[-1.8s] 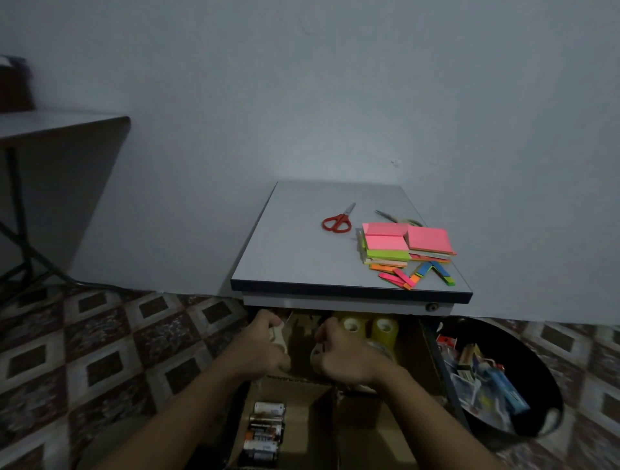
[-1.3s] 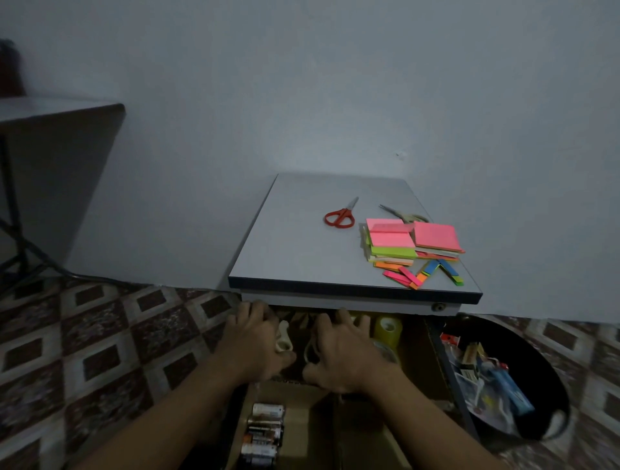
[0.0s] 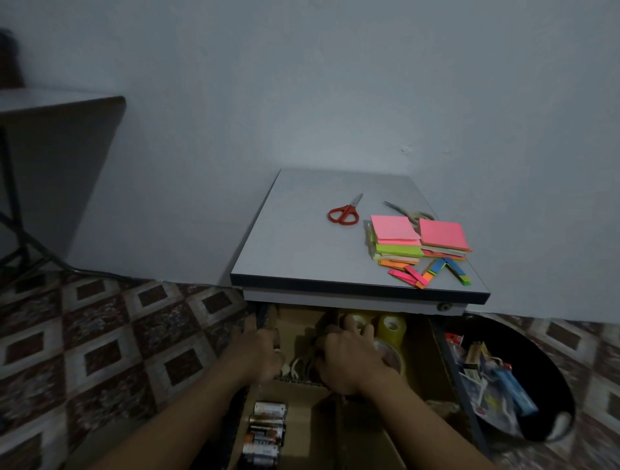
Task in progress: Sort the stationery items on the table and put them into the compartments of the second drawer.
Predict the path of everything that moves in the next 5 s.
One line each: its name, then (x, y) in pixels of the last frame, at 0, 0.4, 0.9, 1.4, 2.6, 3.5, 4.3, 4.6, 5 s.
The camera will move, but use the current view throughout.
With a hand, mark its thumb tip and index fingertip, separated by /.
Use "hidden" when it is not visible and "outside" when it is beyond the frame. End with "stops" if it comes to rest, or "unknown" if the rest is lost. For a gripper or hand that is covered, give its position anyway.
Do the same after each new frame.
red-handled scissors: (347, 211) (347, 211) (347, 211) (356, 206) (332, 186) (275, 305) (276, 354) (286, 347) (290, 355)
small cream-handled scissors: (410, 214) (410, 214) (410, 214) (410, 214) (384, 177) (333, 299) (335, 356) hidden hidden
left hand: (281, 356)/(278, 345) (281, 337)/(274, 339) (328, 213)/(325, 214) (360, 205)/(342, 200) (341, 197)/(321, 200) (293, 323)/(272, 311) (298, 376)/(281, 350) (307, 358)/(286, 346) (308, 362)/(290, 347)
right hand: (318, 358)/(323, 354) (321, 348)/(320, 346) (361, 230)/(354, 234) (419, 196)/(415, 199) (381, 183)/(398, 193) (326, 306)/(343, 318) (327, 354)/(346, 379) (314, 345)/(331, 356) (311, 336)/(326, 338)

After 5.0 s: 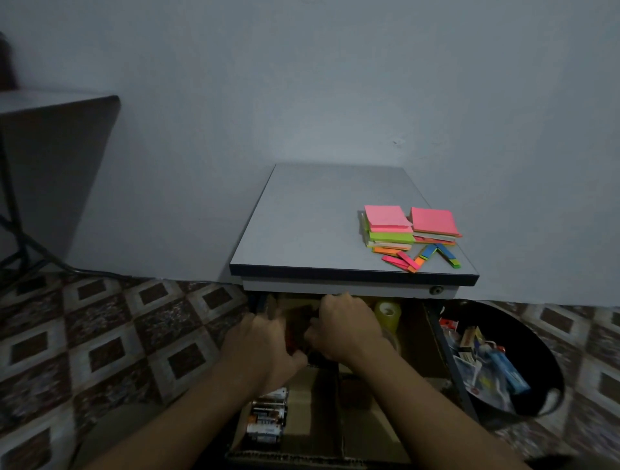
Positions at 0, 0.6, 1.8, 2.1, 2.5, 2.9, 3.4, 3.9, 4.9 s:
red-handled scissors: (290, 339) (287, 341) (278, 351) stops
small cream-handled scissors: hidden hidden hidden hidden (290, 342) (296, 334) (299, 344) stops
left hand: (307, 345)/(289, 332) (297, 342)/(280, 329) (269, 302)/(280, 310) (258, 306)/(267, 309) (261, 309)/(268, 308) (262, 310)/(268, 309) (272, 313)/(273, 310) (317, 266)/(315, 276) (381, 212)/(361, 219)
right hand: (309, 321)/(323, 322) (305, 321)/(317, 311) (303, 320)/(316, 319) (288, 323)/(305, 321) (290, 333)/(306, 327) (303, 349)/(308, 342) (301, 335)/(307, 338) (334, 289)/(329, 294) (444, 213)/(458, 218)

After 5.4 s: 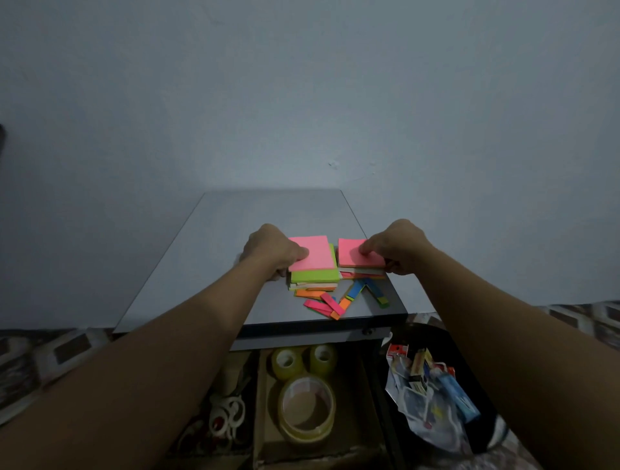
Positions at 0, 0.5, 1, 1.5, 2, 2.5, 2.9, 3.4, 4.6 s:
light pink and green sticky note stack: (311, 256) (309, 254) (310, 256) (314, 259) (312, 253) (299, 254) (297, 256) (288, 253) (279, 250)
left hand: (307, 252)/(287, 259) (305, 250)/(284, 253) (303, 252)/(290, 256) (309, 252)/(292, 251) (308, 260)/(298, 254) (294, 260)/(289, 252) (293, 264)/(289, 253) (282, 259)/(279, 250) (272, 251)/(274, 242)
right hand: (356, 250)/(379, 250) (357, 249)/(378, 251) (359, 248)/(376, 248) (349, 251)/(372, 248) (353, 250)/(371, 248) (349, 249)/(372, 249) (349, 247)/(373, 248) (349, 247)/(367, 245) (370, 237)/(371, 238)

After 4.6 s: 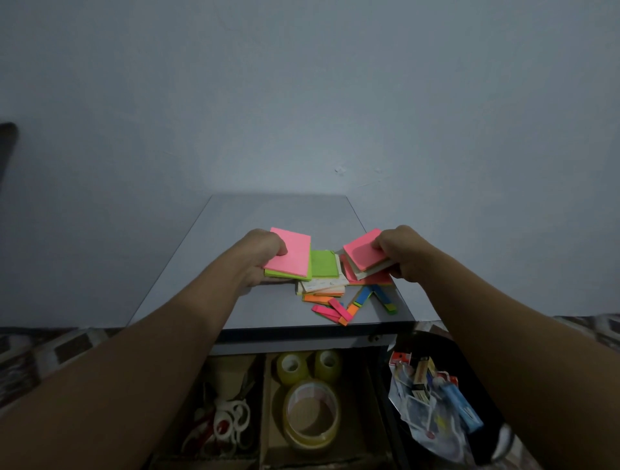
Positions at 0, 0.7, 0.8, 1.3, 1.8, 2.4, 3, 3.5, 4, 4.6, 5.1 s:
pink and white sticky note stack: (368, 253) (362, 260) (362, 260) (355, 268) (363, 262) (367, 261) (372, 252) (367, 256) (368, 243) (366, 243) (352, 247)
right hand: (378, 244)/(379, 245) (373, 248)/(380, 255) (372, 249)/(380, 255) (337, 230)/(332, 241) (357, 239)/(371, 244) (350, 270)/(373, 260) (352, 259)/(373, 252) (368, 247)/(380, 246) (374, 229)/(379, 233) (375, 229)/(379, 239) (363, 238)/(364, 248)

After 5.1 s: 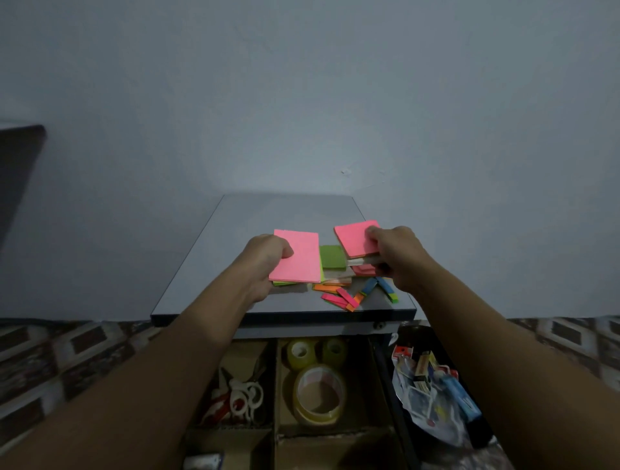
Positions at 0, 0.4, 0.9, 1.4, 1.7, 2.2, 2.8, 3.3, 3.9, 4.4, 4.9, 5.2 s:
light pink and green sticky note stack: (296, 257) (303, 298) (339, 469) outside outside outside stops
pink and white sticky note stack: (358, 240) (352, 281) (382, 351) (380, 356) (376, 362) (373, 362) (366, 381) (360, 439) outside outside outside outside
left hand: (288, 257)/(290, 248) (293, 299)/(304, 283) (339, 466)/(352, 439) outside outside outside (332, 419)/(339, 423) (334, 438)/(332, 438) (304, 399)/(304, 411) (300, 407)/(299, 416) stops
right hand: (368, 233)/(369, 242) (358, 267)/(354, 277) (387, 336)/(377, 345) (387, 339)/(378, 347) (383, 343)/(375, 354) (378, 344)/(371, 353) (370, 358)/(365, 370) (356, 409)/(355, 421) outside (340, 461)/(341, 453) outside outside

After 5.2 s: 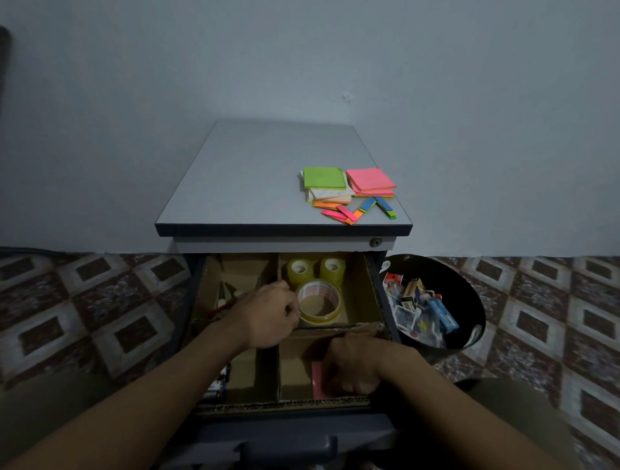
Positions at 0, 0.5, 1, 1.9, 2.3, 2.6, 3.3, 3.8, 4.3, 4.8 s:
pink and white sticky note stack: (332, 385) (355, 374) (355, 374) hidden hidden hidden hidden hidden hidden hidden
green and white sticky note stack: (325, 179) (325, 179) (325, 179) (325, 178) (325, 179) (324, 179) (326, 179) (306, 174) (307, 177) (310, 181)
left hand: (299, 310)/(299, 317) (307, 294)/(302, 302) (306, 183)/(304, 192) (312, 169)/(305, 174) (313, 169)/(304, 176) (314, 167)/(305, 174) (328, 176)/(310, 173) (307, 175)/(294, 167) (296, 169)/(291, 165) (294, 169)/(300, 170)
right hand: (329, 385)/(326, 385) (325, 349)/(321, 355) (380, 191)/(380, 204) (390, 199)/(365, 166) (386, 196)/(369, 166) (386, 194)/(369, 165) (360, 181)/(378, 179) (361, 178)/(375, 176) (363, 177)/(376, 172) (366, 173)/(372, 169)

